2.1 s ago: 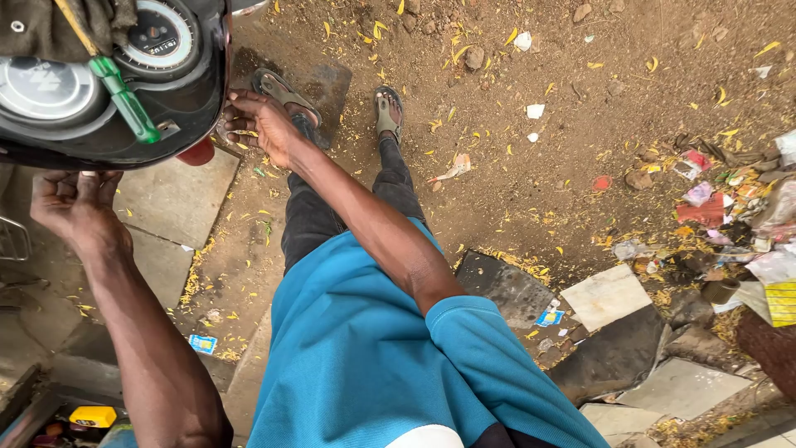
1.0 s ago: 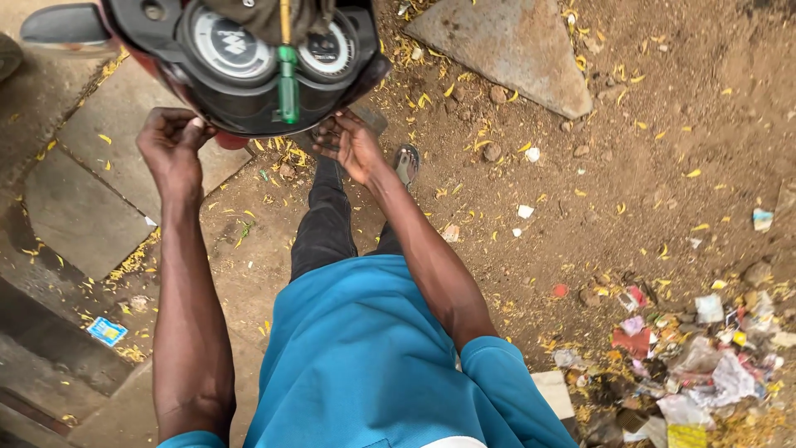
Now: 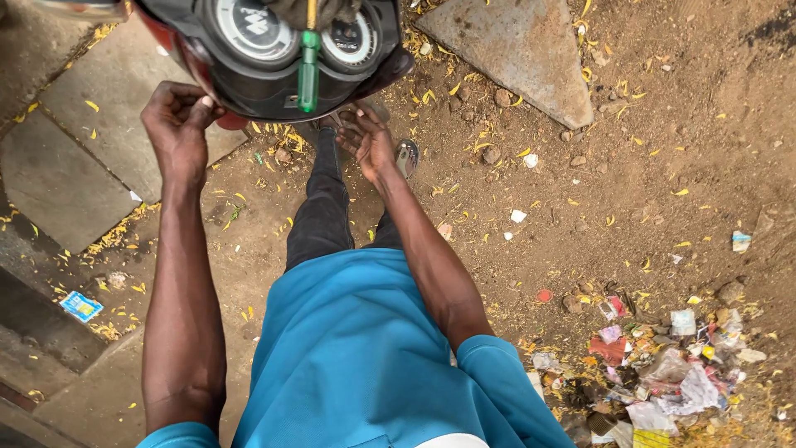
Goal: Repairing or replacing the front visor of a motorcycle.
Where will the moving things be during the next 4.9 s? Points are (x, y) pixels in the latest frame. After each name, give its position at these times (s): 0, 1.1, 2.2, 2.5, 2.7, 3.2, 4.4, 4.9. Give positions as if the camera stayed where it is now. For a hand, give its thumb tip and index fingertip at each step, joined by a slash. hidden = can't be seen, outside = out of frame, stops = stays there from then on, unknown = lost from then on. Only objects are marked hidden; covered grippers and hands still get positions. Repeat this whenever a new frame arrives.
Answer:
left hand: (207, 99)/(204, 92) (235, 147)/(224, 123) (225, 133)/(225, 118) (226, 124)/(222, 114) (228, 124)/(225, 115) (227, 124)/(225, 120) (237, 120)/(236, 115) (246, 121)/(246, 114)
right hand: (358, 115)/(354, 98) (368, 68)/(352, 62) (354, 138)/(356, 118) (360, 130)/(362, 111) (364, 135)/(363, 120) (380, 167)/(370, 161) (348, 179)/(337, 163) outside

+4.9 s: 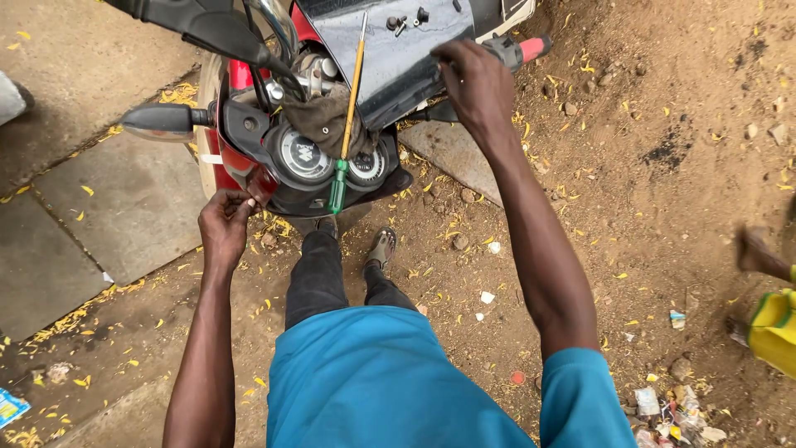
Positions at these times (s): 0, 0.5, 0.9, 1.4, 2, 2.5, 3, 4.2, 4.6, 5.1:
right hand: (443, 57)/(437, 51) (432, 19)/(429, 25) (432, 16)/(426, 16) (411, 23)/(402, 15) (404, 28)/(395, 22) (415, 26)/(399, 20) (400, 32)/(387, 26) (333, 142)/(326, 134) (367, 135)/(365, 127) (357, 123)/(358, 110)

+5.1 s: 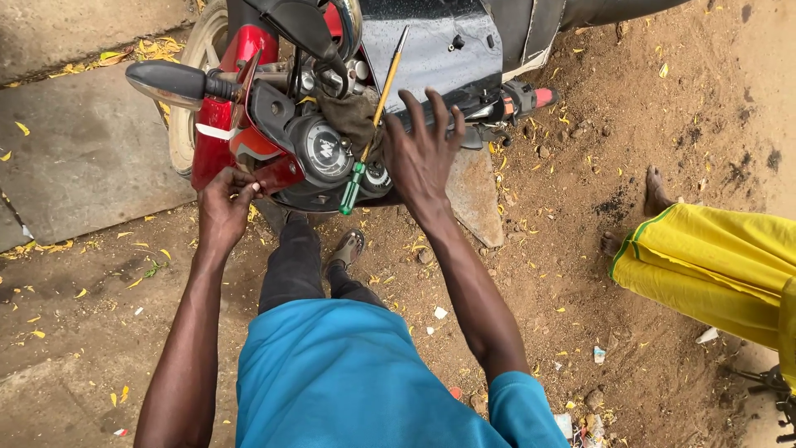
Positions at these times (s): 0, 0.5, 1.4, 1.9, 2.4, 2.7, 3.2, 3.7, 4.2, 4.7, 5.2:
right hand: (384, 133)/(388, 121) (390, 122)/(387, 125) (397, 137)/(406, 126) (498, 42)/(495, 29) (459, 47)/(462, 43) (455, 46)/(460, 43) (358, 166)/(364, 157) (366, 148)/(365, 137) (368, 137)/(367, 126) (399, 169)/(395, 162) (370, 173)/(373, 161)

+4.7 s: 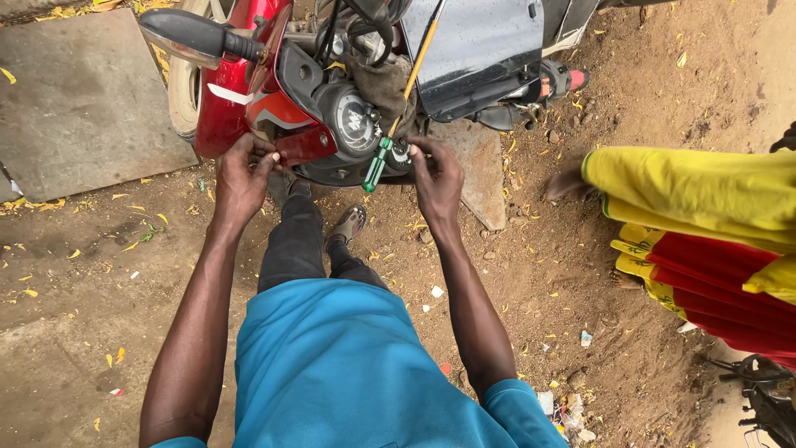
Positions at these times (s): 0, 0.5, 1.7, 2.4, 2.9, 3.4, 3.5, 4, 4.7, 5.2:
long screwdriver with green handle: (408, 91) (408, 100) (471, 123) (606, 118) (667, 94) (475, 110) (451, 120) (359, 140) (329, 99) (321, 107)
left hand: (273, 156)/(273, 152) (271, 160)/(270, 154) (272, 154)/(270, 151) (280, 143)/(281, 140) (276, 142)/(276, 138) (267, 152)/(268, 149) (263, 151)/(264, 147) (259, 150)/(262, 145) (261, 144)/(261, 138) (261, 143)/(261, 139)
right hand: (417, 151)/(413, 143) (387, 152)/(391, 139) (411, 192)/(440, 154) (515, 175)/(561, 147) (542, 153)/(588, 127) (481, 183)/(481, 151) (476, 188)/(471, 160) (440, 168)/(419, 152) (401, 153)/(385, 136) (394, 161)/(379, 138)

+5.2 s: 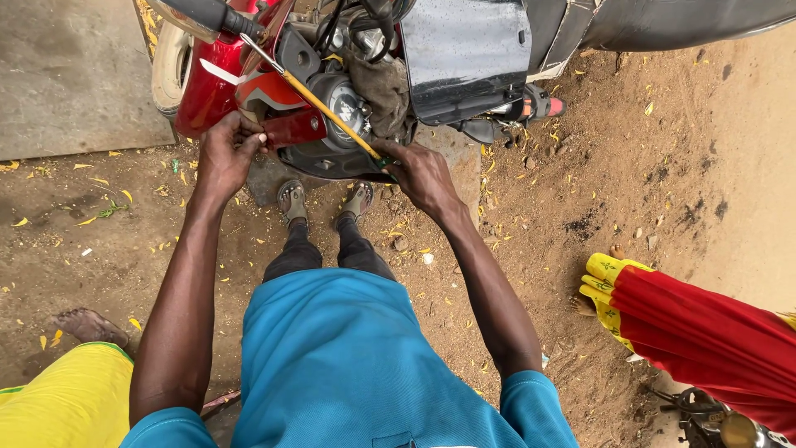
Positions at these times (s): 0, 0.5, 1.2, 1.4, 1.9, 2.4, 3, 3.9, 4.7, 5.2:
long screwdriver with green handle: (323, 109) (322, 111) (321, 113) (321, 113) (320, 112) (312, 106) (312, 106) (304, 100) (309, 111) (309, 111)
right hand: (386, 168)/(374, 144) (385, 173)/(378, 147) (389, 175)/(387, 151) (401, 168)/(400, 151) (382, 186)/(378, 178) (379, 144)/(373, 130) (388, 136)/(371, 120) (392, 139)/(388, 127) (470, 110)/(469, 88) (459, 102)/(447, 91)

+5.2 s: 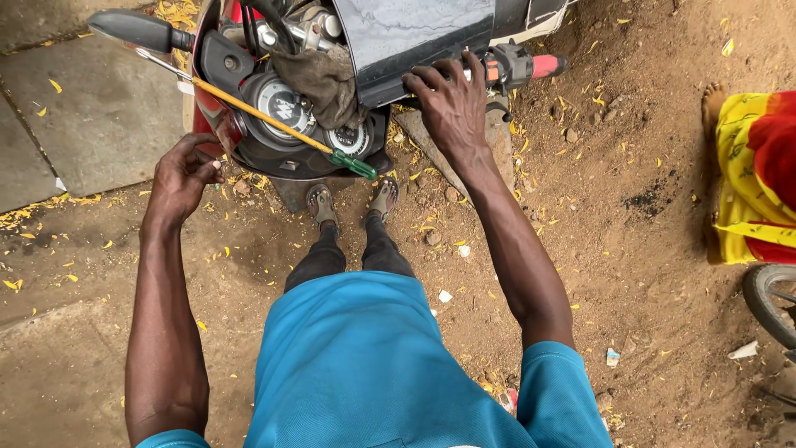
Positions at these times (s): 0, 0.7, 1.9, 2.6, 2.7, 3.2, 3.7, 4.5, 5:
dark tinted visor: (417, 37) (417, 37) (417, 37) (417, 37) (387, 11) stops
left hand: (215, 167)/(218, 141) (213, 171)/(215, 144) (214, 174)/(213, 149) (212, 175)/(210, 149) (212, 178)/(212, 150) (207, 183)/(203, 154) stops
right hand: (425, 86)/(407, 75) (510, 79)/(511, 61) (461, 73)/(455, 61) (479, 40)/(465, 27) (468, 35)/(456, 26) outside outside outside outside

